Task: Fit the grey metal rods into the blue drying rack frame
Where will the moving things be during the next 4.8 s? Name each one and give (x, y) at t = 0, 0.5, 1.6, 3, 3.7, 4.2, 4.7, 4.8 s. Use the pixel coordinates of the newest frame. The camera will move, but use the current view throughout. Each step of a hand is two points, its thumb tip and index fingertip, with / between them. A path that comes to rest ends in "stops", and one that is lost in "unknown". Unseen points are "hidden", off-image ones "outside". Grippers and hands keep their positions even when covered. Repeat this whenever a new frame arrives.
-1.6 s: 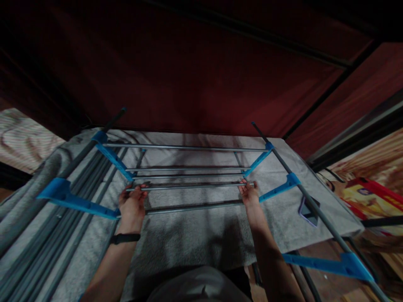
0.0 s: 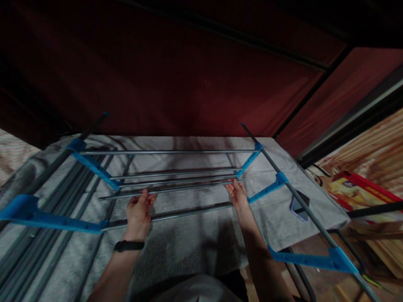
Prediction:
right hand: (234, 180)/(236, 184) (232, 180)/(233, 182) (229, 182)/(234, 187) (230, 213)/(224, 209) (233, 199)/(234, 195) (237, 185)/(237, 186) (231, 184)/(232, 185) (230, 184)/(231, 186)

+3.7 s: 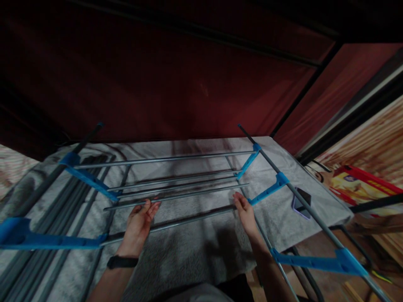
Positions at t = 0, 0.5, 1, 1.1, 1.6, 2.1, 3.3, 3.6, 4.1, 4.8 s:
grey metal rod: (184, 195) (179, 196) (180, 195) (180, 196) (197, 195) (198, 196) (184, 198) (189, 202) (190, 216) (185, 201)
left hand: (151, 203)/(144, 207) (148, 203)/(142, 206) (149, 201)/(144, 207) (150, 200)/(144, 207) (143, 202)/(144, 203) (135, 203)/(138, 204) unknown
right hand: (234, 200)/(234, 196) (237, 186)/(238, 186) (231, 185)/(232, 186) (230, 185)/(231, 187) (235, 188)/(237, 190) (234, 190)/(236, 189) (237, 185)/(238, 186) (234, 194)/(238, 194) (226, 226)/(227, 216) unknown

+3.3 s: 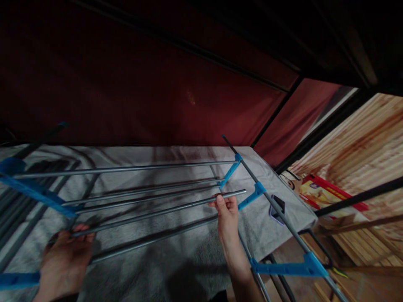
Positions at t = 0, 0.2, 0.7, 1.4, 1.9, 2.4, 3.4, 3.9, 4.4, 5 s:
grey metal rod: (162, 211) (166, 217) (165, 235) (163, 215) (151, 207) (106, 158) (187, 188) (166, 209) stops
right hand: (219, 196)/(221, 197) (215, 207)/(219, 206) (204, 243)/(205, 233) unknown

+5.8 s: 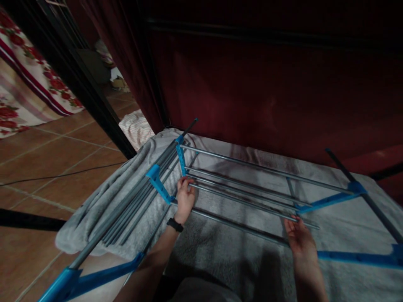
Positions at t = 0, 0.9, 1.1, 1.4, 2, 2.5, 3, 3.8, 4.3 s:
grey metal rod: (247, 203) (244, 203) (245, 202) (245, 200) (238, 198) (232, 195) (225, 192) stops
left hand: (194, 188)/(194, 183) (196, 180)/(194, 181) (197, 178)/(195, 178) (198, 178)/(195, 178) (213, 188)/(210, 185) (209, 186)/(203, 187) (206, 186)/(200, 188) (206, 185)/(199, 188) (206, 187)/(203, 186)

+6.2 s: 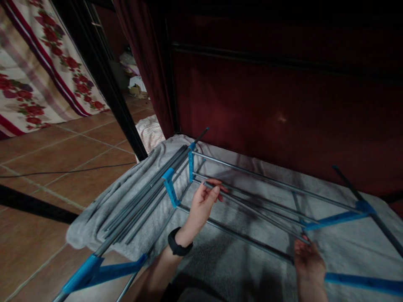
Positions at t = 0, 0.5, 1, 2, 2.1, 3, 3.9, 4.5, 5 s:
grey metal rod: (257, 213) (267, 225) (247, 206) (233, 206) stops
left hand: (220, 188)/(220, 185) (238, 209)/(237, 206) (221, 189)/(218, 190) (216, 198)/(210, 199) (216, 197)/(210, 198) (213, 197)/(210, 197) (211, 196)/(209, 196) stops

